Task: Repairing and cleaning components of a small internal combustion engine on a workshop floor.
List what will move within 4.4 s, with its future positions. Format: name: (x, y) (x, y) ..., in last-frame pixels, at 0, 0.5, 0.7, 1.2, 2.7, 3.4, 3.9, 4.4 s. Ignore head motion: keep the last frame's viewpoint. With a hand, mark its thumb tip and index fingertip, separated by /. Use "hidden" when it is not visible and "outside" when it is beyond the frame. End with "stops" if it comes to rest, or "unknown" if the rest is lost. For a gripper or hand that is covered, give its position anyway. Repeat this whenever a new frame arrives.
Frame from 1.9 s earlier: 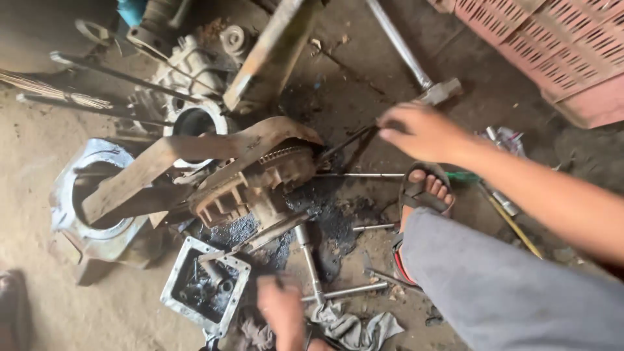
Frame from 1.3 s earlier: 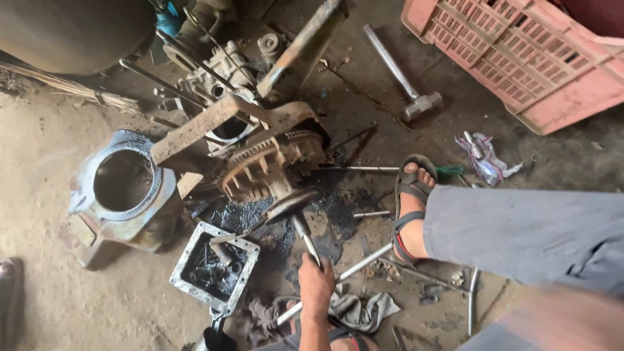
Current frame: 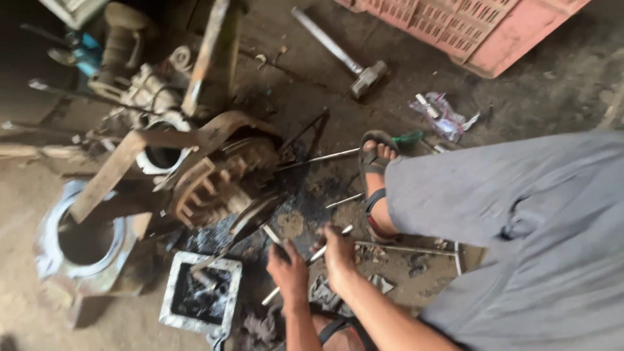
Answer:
T-handle socket wrench: (291, 261) (279, 255) (276, 254) (278, 261) (293, 250) stops
left hand: (283, 236)/(285, 239) (271, 232)/(277, 235) (269, 229)/(274, 231) (268, 230)/(272, 241) (270, 258)/(271, 282) (275, 280)/(263, 284) (215, 317)/(238, 295) (212, 313)/(234, 310)
right hand: (326, 224)/(318, 228) (334, 200)/(322, 213) (332, 190)/(320, 206) (342, 206)/(333, 209) (279, 235)/(275, 242) (293, 229)/(284, 235) (336, 197)/(330, 208) (336, 182)/(342, 192)

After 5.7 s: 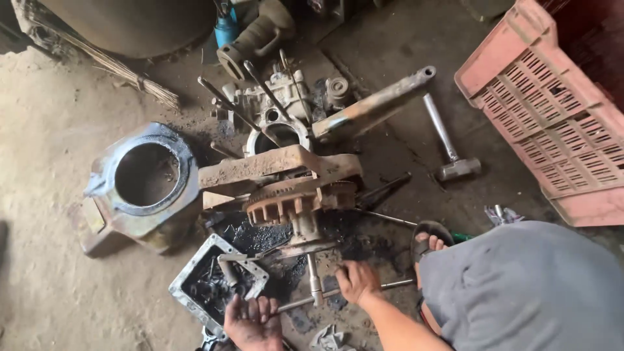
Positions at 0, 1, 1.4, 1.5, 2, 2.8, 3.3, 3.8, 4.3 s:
T-handle socket wrench: (316, 290) (314, 295) (314, 296) (317, 299) (325, 295) (326, 289) (324, 302) (322, 294) (325, 292)
left hand: (233, 294)/(241, 316) (239, 303)/(245, 321) (235, 304)/(241, 312) (238, 301)/(244, 307) (251, 305)/(257, 308) (251, 304)/(258, 309) (248, 311)/(257, 311) (252, 307)/(259, 309) (256, 313)/(263, 314)
right hand: (340, 267)/(345, 262) (339, 276)/(340, 272) (338, 276)/(340, 271) (336, 278)/(337, 275) (343, 279)/(344, 276) (345, 267)/(348, 260) (342, 272)/(343, 267) (341, 273)/(342, 269) (342, 270)/(346, 273)

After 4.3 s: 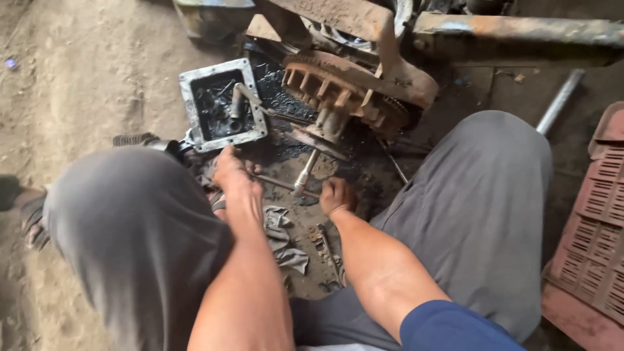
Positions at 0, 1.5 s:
T-handle socket wrench: (300, 184) (292, 197)
left hand: (232, 149)/(237, 155) (227, 136)/(232, 159)

